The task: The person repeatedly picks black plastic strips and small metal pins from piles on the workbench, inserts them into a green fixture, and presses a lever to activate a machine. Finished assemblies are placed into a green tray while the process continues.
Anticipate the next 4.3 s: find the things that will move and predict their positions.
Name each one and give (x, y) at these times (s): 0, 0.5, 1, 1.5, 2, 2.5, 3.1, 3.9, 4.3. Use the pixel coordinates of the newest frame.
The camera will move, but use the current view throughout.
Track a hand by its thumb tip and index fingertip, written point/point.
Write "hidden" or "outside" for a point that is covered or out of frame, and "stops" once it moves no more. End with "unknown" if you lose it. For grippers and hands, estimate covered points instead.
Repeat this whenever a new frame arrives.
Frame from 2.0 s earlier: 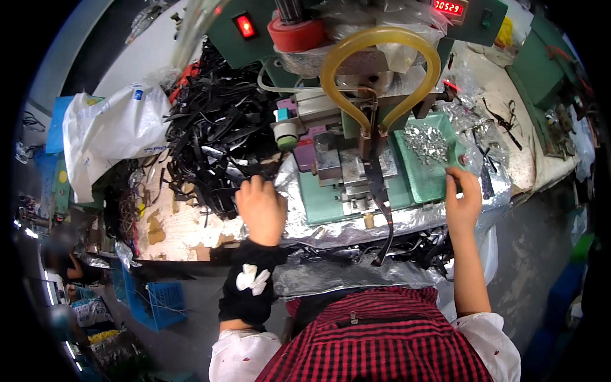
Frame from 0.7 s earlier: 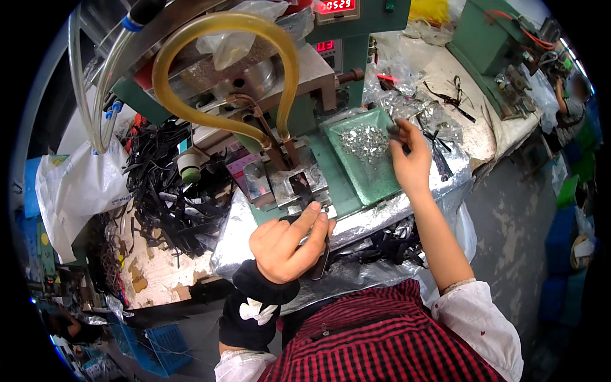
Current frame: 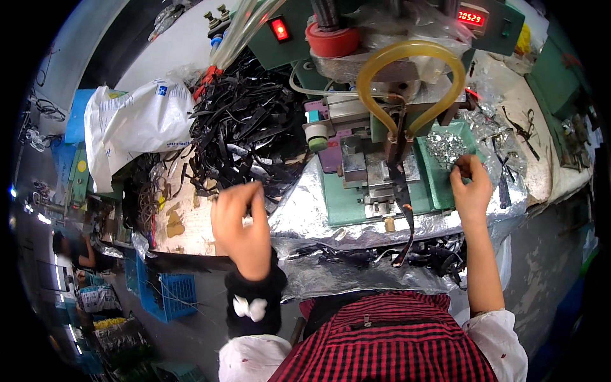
black plastic strip: hidden (259, 171) (295, 190) (403, 211) (399, 214) (407, 216) (407, 216) hidden hidden
black plastic strip: hidden hidden hidden hidden hidden hidden (271, 177) (389, 208) (393, 211)
left hand: (257, 191)/(255, 190) (256, 168)/(256, 161) (283, 192)/(287, 187) (404, 220)/(410, 211) (401, 219)/(407, 210) (285, 183)/(288, 175) (274, 180)/(274, 178) (391, 225)/(397, 218) (403, 216)/(408, 212)
right hand: (455, 168)/(458, 163) (472, 189)/(473, 183) (399, 161)/(411, 141) (439, 166)/(433, 150) (449, 180)/(452, 176) (451, 164)/(452, 159) (446, 181)/(446, 172) (410, 178)/(420, 127) (458, 179)/(459, 170)

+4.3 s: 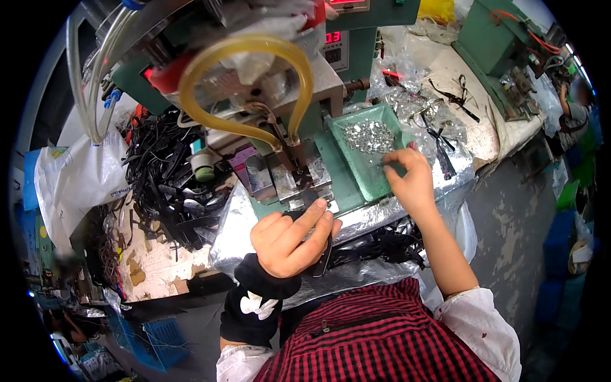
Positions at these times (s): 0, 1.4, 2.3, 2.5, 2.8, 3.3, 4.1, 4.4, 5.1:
black plastic strip: hidden (213, 211) (316, 215) (314, 213) (326, 223) (326, 223) (326, 223) hidden hidden
black plastic strip: hidden hidden hidden hidden hidden (182, 199) (200, 228) (314, 217) (323, 223)
left hand: (329, 220)/(329, 216) (225, 216)/(223, 210) (319, 218)/(328, 211) (318, 225)/(327, 213) (193, 253)/(190, 248) (181, 214)/(177, 204) (210, 216)/(211, 207) (323, 225)/(326, 217) (286, 256)/(282, 246)
right hand: (391, 167)/(389, 157) (317, 162)/(321, 144) (394, 154)/(395, 138) (384, 167)/(386, 161) (391, 160)/(390, 154) (414, 173)/(414, 167) (303, 170)/(313, 138) (336, 172)/(332, 128) (383, 158)/(385, 155)

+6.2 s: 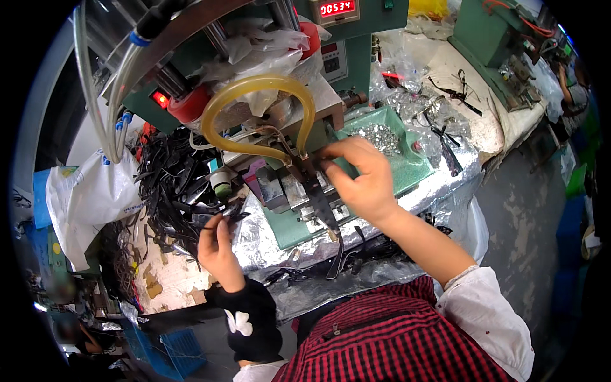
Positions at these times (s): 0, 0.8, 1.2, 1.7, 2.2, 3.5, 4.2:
black plastic strip: (220, 221) (327, 221) (328, 216) (336, 221) (336, 221) hidden hidden
black plastic strip: hidden hidden hidden hidden (186, 248) (326, 218) (334, 223)
left hand: (219, 222)/(221, 216) (342, 226)/(336, 219) (343, 220)/(339, 214) (186, 260)/(182, 253) (189, 258)/(186, 249) (340, 226)/(339, 221) (236, 259)/(233, 252)
right hand: (329, 164)/(326, 150) (371, 165)/(361, 150) (395, 163)/(393, 154) (398, 157)/(397, 150) (418, 168)/(416, 161) (403, 156)/(394, 143) (391, 163)/(392, 159)

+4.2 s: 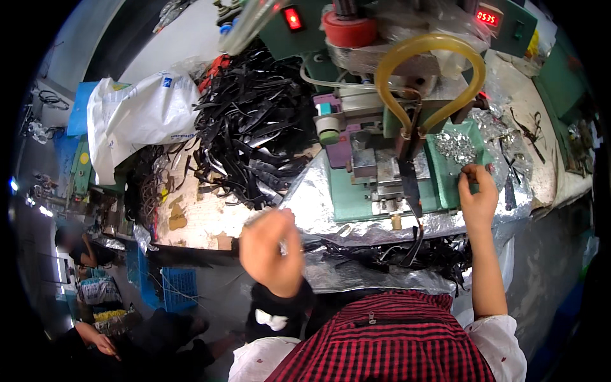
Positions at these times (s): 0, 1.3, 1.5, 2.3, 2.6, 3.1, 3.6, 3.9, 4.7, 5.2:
black plastic strip: hidden (296, 197) (363, 206) (409, 207) (413, 190) (413, 190) hidden hidden hidden hidden
left hand: (294, 219)/(295, 211) (316, 191)/(309, 182) (369, 221)/(374, 215) (415, 214)/(422, 208) (399, 235)/(408, 225) (335, 246)/(333, 242) (340, 237)/(315, 231) (334, 246)/(311, 236) (326, 236)/(307, 235) (365, 246)/(352, 241)
right hand: (462, 175)/(464, 172) (406, 158)/(419, 128) (406, 200)/(425, 150) (461, 176)/(463, 169) (458, 171)/(462, 169) (462, 159)/(459, 151) (457, 159)/(458, 152) (451, 162)/(451, 156) (452, 152)/(450, 146) (455, 156)/(453, 150)

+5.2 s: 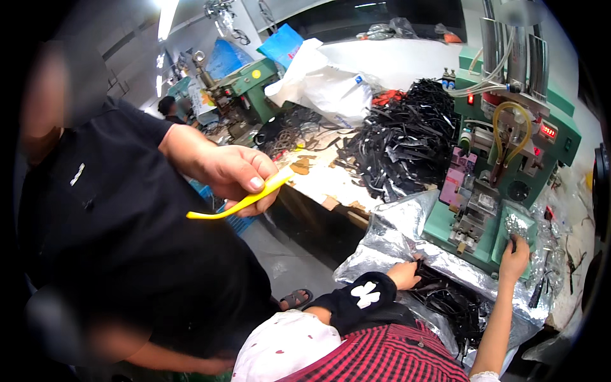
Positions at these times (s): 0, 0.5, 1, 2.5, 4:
bunch of black plastic strips: (453, 301) (453, 301) (448, 317) (451, 370) (451, 370)
left hand: (419, 277)/(411, 271) (398, 258)/(388, 257) (371, 250)/(367, 250) (395, 251)/(394, 247) (465, 277)/(463, 274)
right hand: (515, 244)/(516, 238) (507, 250)/(509, 245) (388, 273)/(390, 268) (516, 313)/(522, 303) (577, 239)/(575, 231)

